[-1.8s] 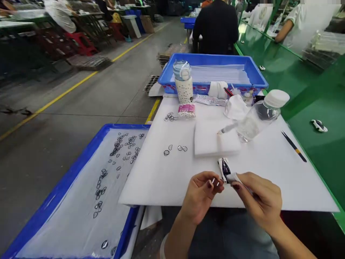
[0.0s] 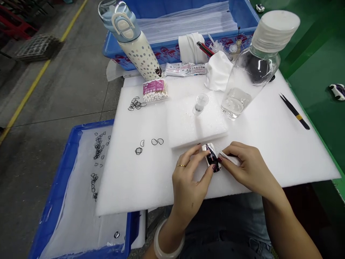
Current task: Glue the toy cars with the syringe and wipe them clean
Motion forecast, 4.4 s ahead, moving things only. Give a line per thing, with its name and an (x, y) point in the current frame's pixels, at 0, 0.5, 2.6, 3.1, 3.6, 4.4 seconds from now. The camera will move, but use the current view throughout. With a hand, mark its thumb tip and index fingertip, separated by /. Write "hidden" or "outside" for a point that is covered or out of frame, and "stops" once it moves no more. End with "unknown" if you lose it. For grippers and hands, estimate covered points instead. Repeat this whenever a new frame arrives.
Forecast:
black and white toy car: (338, 91) (338, 91) hidden hidden hidden (214, 167)
clear glue syringe: (201, 104) (201, 104) (201, 104) (201, 104) (214, 115) (265, 158)
white wiping cloth: (229, 158) (228, 159) (262, 124) stops
left hand: (210, 163)/(209, 152) (209, 163)/(209, 152) (205, 165)/(211, 155) (223, 149)/(222, 140) unknown

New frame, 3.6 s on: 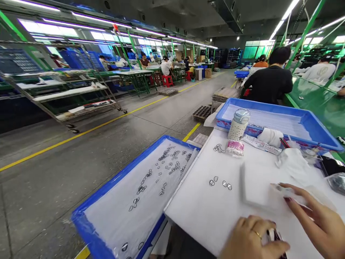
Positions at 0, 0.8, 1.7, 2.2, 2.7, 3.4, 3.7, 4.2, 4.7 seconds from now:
black and white toy car: hidden (293, 257) (291, 258) outside outside (281, 256) stops
clear glue syringe: (300, 202) outside outside outside outside (298, 192) stops
small black-rimmed window piece: (225, 183) (225, 183) (225, 183) (225, 183) (225, 183) (225, 183) (228, 185) (242, 207) (266, 246)

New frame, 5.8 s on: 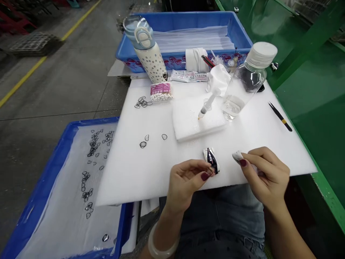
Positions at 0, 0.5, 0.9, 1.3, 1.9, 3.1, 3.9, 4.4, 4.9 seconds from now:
black and white toy car: (211, 160) (211, 158) (211, 161) (211, 160) (213, 163) (211, 160) outside outside hidden
black and white toy car: (274, 66) (274, 66) (274, 66) (274, 66) (274, 66) (274, 66) (274, 66) (297, 90) (304, 114)
white wiping cloth: (239, 156) (226, 163) (225, 164) (225, 164) (234, 161) (249, 146) stops
left hand: (211, 171)/(210, 165) (212, 167)/(213, 161) (208, 165)/(209, 157) (208, 164)/(209, 156) (213, 175)/(220, 154) (204, 158)/(209, 151) unknown
right hand: (241, 160)/(236, 156) (220, 162)/(218, 160) (220, 161)/(219, 160) (219, 163)/(219, 163) (233, 162)/(230, 157) (216, 165)/(217, 160) outside (288, 94)/(294, 92) (298, 125)/(296, 112)

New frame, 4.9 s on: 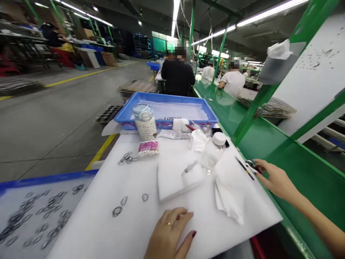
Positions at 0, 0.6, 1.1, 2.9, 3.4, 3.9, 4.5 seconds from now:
black and white toy car: (252, 167) (175, 221) (183, 224) (182, 215) (183, 215) (185, 221) (183, 224)
clear glue syringe: (189, 168) (190, 166) (191, 180) hidden hidden (226, 159) (193, 159)
left hand: (188, 228)/(193, 211) (177, 242)/(180, 224) (185, 225)/(184, 209) (188, 217)/(184, 209) (188, 218)/(184, 209) (190, 225)/(184, 209) (187, 235)/(190, 211)
right hand: (254, 173)/(251, 163) (183, 173)/(184, 166) (179, 186)/(175, 185) unknown

